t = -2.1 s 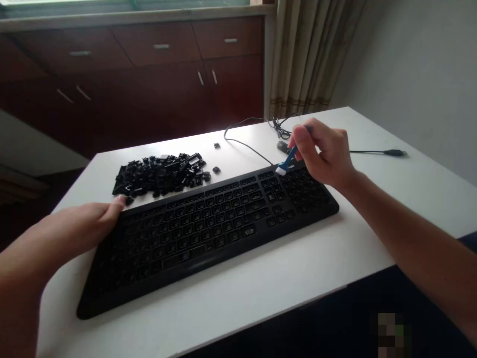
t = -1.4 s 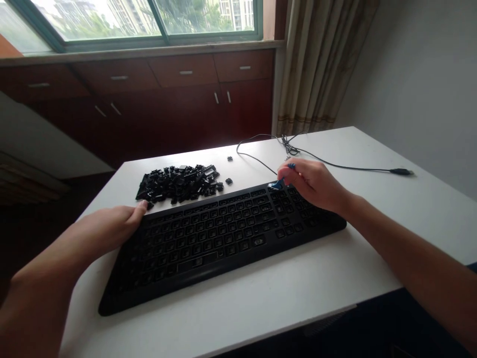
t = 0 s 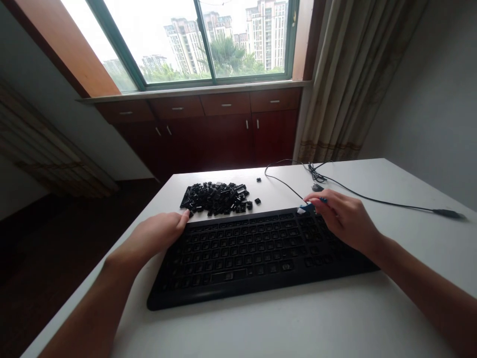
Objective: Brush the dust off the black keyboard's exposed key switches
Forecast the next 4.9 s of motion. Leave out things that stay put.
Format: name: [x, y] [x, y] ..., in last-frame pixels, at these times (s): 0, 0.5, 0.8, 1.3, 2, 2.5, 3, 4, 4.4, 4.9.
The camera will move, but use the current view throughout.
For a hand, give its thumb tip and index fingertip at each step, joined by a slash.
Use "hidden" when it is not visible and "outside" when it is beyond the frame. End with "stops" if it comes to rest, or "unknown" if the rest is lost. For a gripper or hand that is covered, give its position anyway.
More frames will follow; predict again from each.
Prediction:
right hand: [314, 205]/[308, 204] [315, 202]/[309, 203] [321, 201]/[316, 207] [320, 204]/[314, 207] [311, 209]/[305, 210] [319, 204]/[312, 204] [321, 198]/[313, 200] [325, 197]/[316, 200] [314, 205]/[304, 201] [316, 201]/[309, 205]

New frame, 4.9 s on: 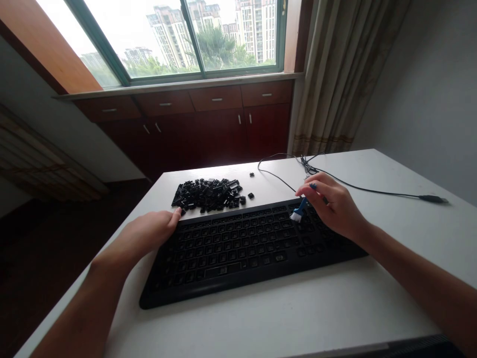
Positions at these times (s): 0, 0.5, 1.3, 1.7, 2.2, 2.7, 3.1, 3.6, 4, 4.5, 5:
small blue cleaning brush: [304, 202] [306, 201] [312, 201] [313, 201] [311, 202] [312, 202] [312, 200] [314, 201] stops
right hand: [306, 192]/[300, 196] [303, 190]/[298, 193] [312, 188]/[302, 192] [311, 189]/[305, 198] [309, 190]/[305, 200] [309, 192]/[304, 201] [313, 185]/[310, 199] [314, 188]/[312, 202] [314, 187]/[314, 202] [313, 189]/[316, 205] [314, 184]/[317, 200]

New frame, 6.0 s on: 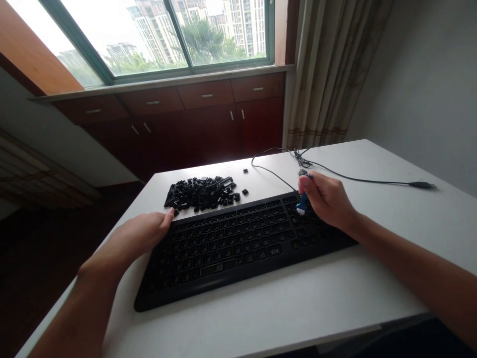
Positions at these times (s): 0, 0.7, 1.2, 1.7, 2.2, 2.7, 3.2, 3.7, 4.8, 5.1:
small blue cleaning brush: [304, 196] [301, 198] [303, 198] [307, 195] [303, 191] [308, 195] [306, 195] [305, 195] [306, 191] [303, 186]
right hand: [301, 182]/[303, 195] [297, 190]/[301, 202] [298, 188]/[305, 200] [299, 211]/[300, 207] [303, 217]/[302, 207] [303, 216]/[305, 210] [302, 216]/[307, 211] [301, 215]/[307, 212] [302, 192]/[301, 196] [302, 185]/[298, 189]

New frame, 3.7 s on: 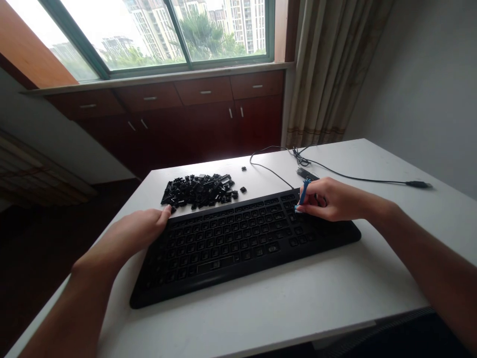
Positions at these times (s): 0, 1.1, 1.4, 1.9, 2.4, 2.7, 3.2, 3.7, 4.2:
small blue cleaning brush: [303, 194] [305, 189] [302, 184] [298, 189] [294, 192] [298, 186] [299, 179] [305, 194] [306, 200]
right hand: [300, 213]/[306, 210] [301, 191]/[300, 195] [301, 183]/[296, 188] [295, 194]/[288, 193] [292, 193]/[286, 194] [296, 190]/[288, 191] [299, 183]/[294, 181] [299, 183]/[302, 194] [299, 188]/[302, 200]

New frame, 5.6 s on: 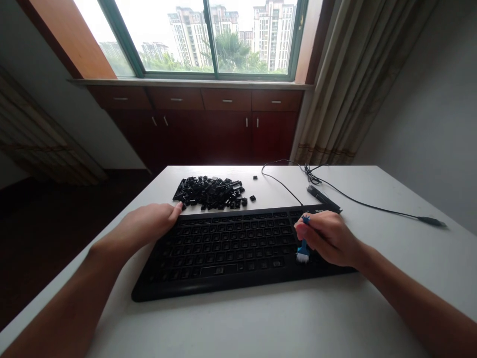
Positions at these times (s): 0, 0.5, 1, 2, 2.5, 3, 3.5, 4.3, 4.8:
small blue cleaning brush: [304, 240] [309, 240] [323, 204] [319, 204] [324, 205] [317, 202] [317, 206] [329, 203] [329, 203]
right hand: [299, 230]/[306, 243] [300, 232]/[317, 244] [321, 196]/[322, 208] [315, 195]/[317, 206] [317, 195]/[328, 208] [315, 191]/[309, 192] [314, 191]/[307, 198] [328, 197]/[328, 204] [324, 196]/[328, 206]

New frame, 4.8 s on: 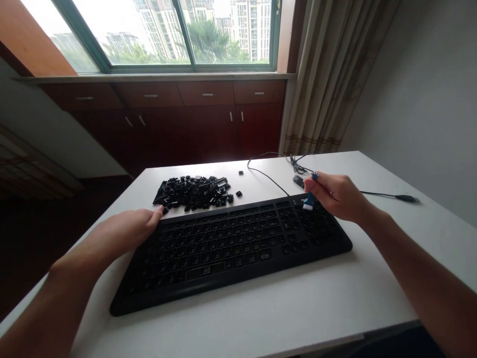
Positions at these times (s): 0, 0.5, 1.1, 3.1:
small blue cleaning brush: [311, 192] [305, 195] [307, 198] [328, 192]
right hand: [305, 185]/[311, 194] [302, 189]/[304, 199] [302, 190]/[316, 200] [325, 184]/[323, 190]

